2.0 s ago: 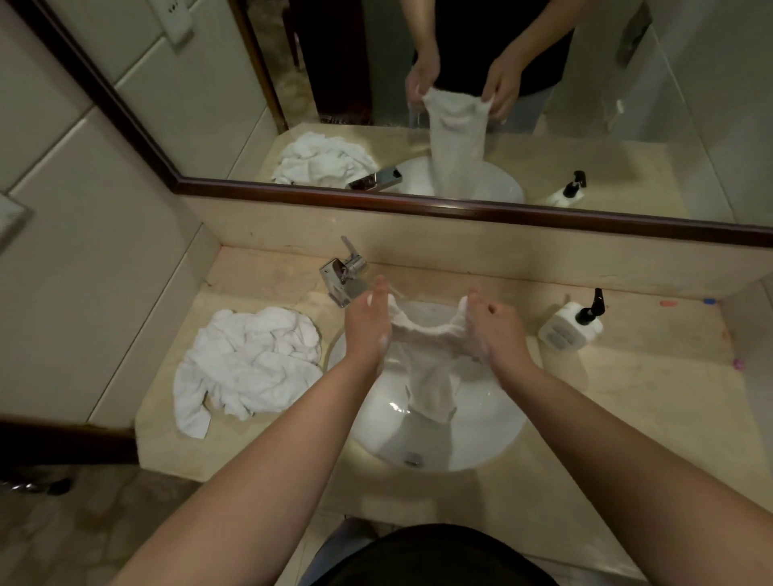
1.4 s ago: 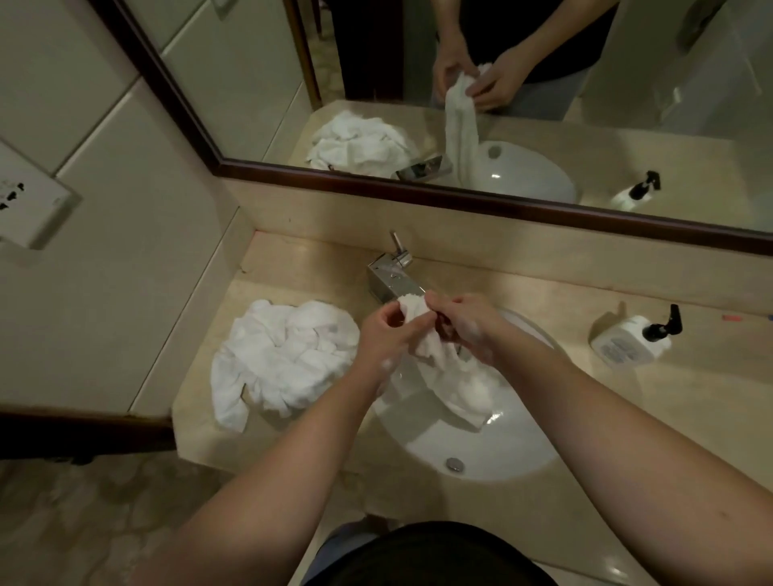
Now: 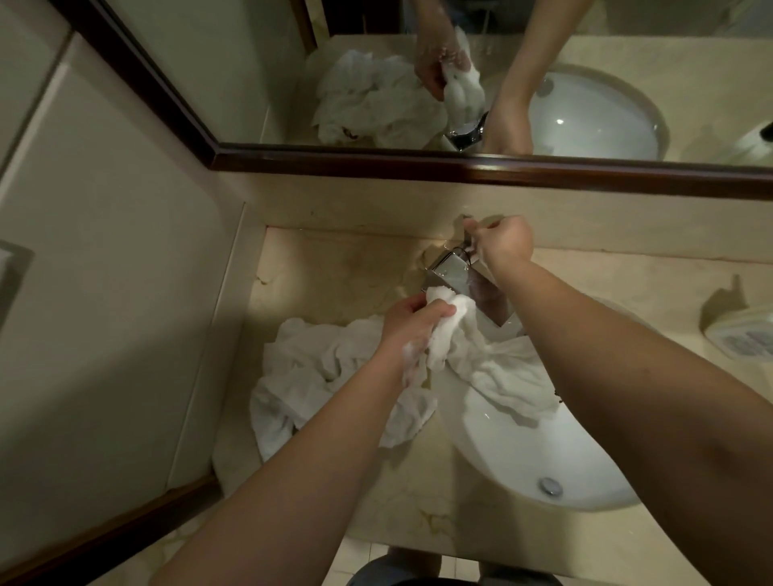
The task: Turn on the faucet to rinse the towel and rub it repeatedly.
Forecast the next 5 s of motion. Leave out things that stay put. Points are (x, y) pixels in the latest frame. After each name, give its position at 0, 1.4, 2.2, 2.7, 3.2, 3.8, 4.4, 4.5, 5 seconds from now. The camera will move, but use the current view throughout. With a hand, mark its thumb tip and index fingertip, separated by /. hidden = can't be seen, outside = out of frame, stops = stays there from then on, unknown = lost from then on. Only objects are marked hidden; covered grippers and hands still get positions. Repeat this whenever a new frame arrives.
wet white hand towel: (493, 360) (738, 430) (756, 464) (755, 474) (701, 441) (718, 448) (663, 422) (681, 423) (758, 418)
left hand: (455, 311)/(453, 308) (698, 424)/(709, 401) outside outside/(768, 382) (746, 343)/(749, 392) outside/(728, 400) outside (762, 311)/(742, 351) (720, 291)/(682, 328)
right hand: (463, 217)/(479, 240) outside outside/(722, 363) outside (728, 381)/(731, 407) (764, 351)/(742, 371) (716, 360)/(677, 388) (762, 357)/(738, 389) outside

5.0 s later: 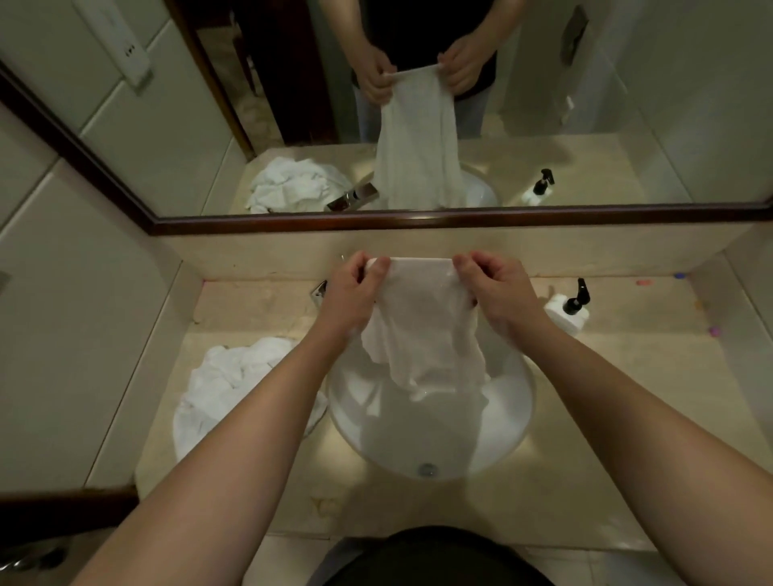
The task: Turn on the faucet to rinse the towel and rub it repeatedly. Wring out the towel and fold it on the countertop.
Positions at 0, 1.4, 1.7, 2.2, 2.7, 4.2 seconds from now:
wet white hand towel: (425, 326) (410, 365) (411, 365) (416, 370) (408, 363) (412, 359)
left hand: (387, 256)/(377, 280) (391, 339)/(381, 338) (398, 362)/(391, 365) (399, 357)/(396, 361) (396, 333)/(398, 336) (389, 327)/(398, 341)
right hand: (457, 256)/(453, 283) (431, 348)/(428, 350) (427, 361)/(432, 362) (432, 352)/(436, 350) (423, 347)/(423, 352) (431, 336)/(420, 341)

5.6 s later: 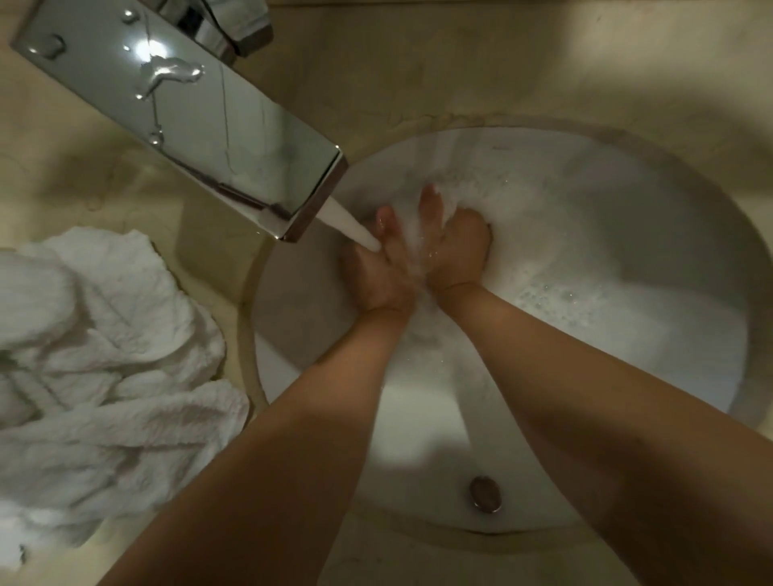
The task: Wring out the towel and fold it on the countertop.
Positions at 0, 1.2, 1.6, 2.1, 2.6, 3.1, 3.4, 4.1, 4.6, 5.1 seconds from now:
wet white hand towel: (413, 248) (428, 258) (442, 252) (444, 243) (447, 238) (423, 269) (408, 256) (368, 253) (400, 271) (406, 233)
left hand: (383, 201)/(397, 205) (407, 183)/(407, 218) (416, 200)/(449, 214) (420, 208)/(442, 221) (434, 190)/(431, 197) (411, 222)/(405, 233) (390, 198)/(385, 214) (368, 235)/(345, 240) (374, 222)/(388, 215) (386, 207)/(404, 218)
right hand: (428, 183)/(424, 235) (452, 205)/(439, 205) (448, 192)/(459, 195) (450, 196)/(449, 228) (453, 179)/(449, 209) (465, 204)/(446, 219) (456, 196)/(443, 184) (383, 234)/(385, 200) (422, 241)/(409, 205) (398, 222)/(421, 202)

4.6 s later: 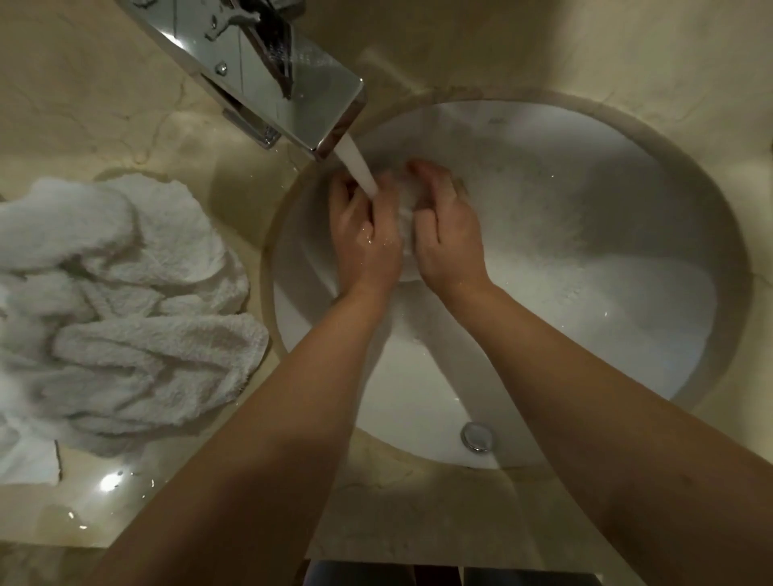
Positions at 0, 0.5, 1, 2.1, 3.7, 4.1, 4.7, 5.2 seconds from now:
wet white hand towel: (405, 230) (411, 199) (411, 180) (407, 194) hidden (415, 222) (410, 212) (412, 191)
left hand: (383, 180)/(395, 179) (393, 171)/(409, 185) (402, 171)/(410, 180) (388, 181)/(383, 169) unknown
right hand: (424, 201)/(414, 173) (404, 187)/(425, 176) (408, 182)/(418, 180) (424, 178)/(422, 164) unknown

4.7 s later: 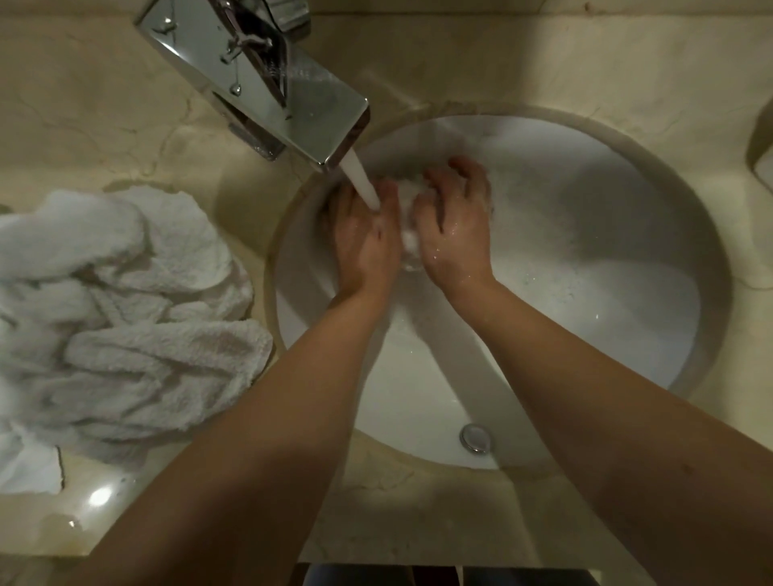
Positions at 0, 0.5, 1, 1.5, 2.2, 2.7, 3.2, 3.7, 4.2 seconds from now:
wet white hand towel: (408, 221) (409, 200) (421, 193) (410, 217) (410, 230) (395, 219) (408, 202) (414, 198) (422, 227)
left hand: (377, 183)/(378, 187) (403, 190)/(395, 188) (397, 177)/(392, 186) (411, 192)/(398, 223) (391, 186)/(392, 199) (373, 200)/(387, 198) (394, 206)/(385, 199) (400, 186)/(398, 193) (407, 177)/(407, 196)
right hand: (420, 195)/(421, 181) (409, 191)/(421, 178) (408, 185)/(427, 177) (429, 199)/(439, 202) (442, 207)/(428, 199) (385, 208)/(386, 192) (399, 192)/(413, 196) (409, 184)/(418, 192) (437, 189)/(440, 196)

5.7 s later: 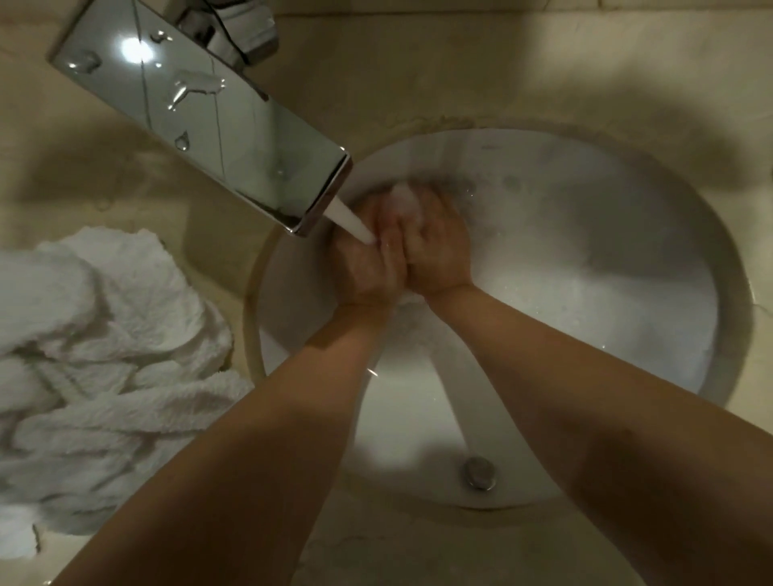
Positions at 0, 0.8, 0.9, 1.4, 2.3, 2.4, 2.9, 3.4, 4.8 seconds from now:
wet white hand towel: (401, 210) (390, 236) (394, 241) (390, 239) (399, 229) (399, 228) (391, 212) (394, 230) (391, 222)
left hand: (383, 205)/(387, 197) (390, 219)/(354, 241) (388, 222)/(364, 237) (368, 206)/(360, 222) (396, 210)/(404, 203) (396, 212)/(408, 215) (390, 197)/(382, 210) (403, 214)/(354, 228) (383, 213)/(386, 211)
right hand: (396, 205)/(402, 200) (408, 209)/(404, 207) (410, 204)/(401, 208) (404, 205)/(395, 204) (405, 222)/(403, 205) (403, 224)/(407, 211) (395, 194)/(404, 203) (412, 201)/(422, 200) (396, 222)/(397, 217)

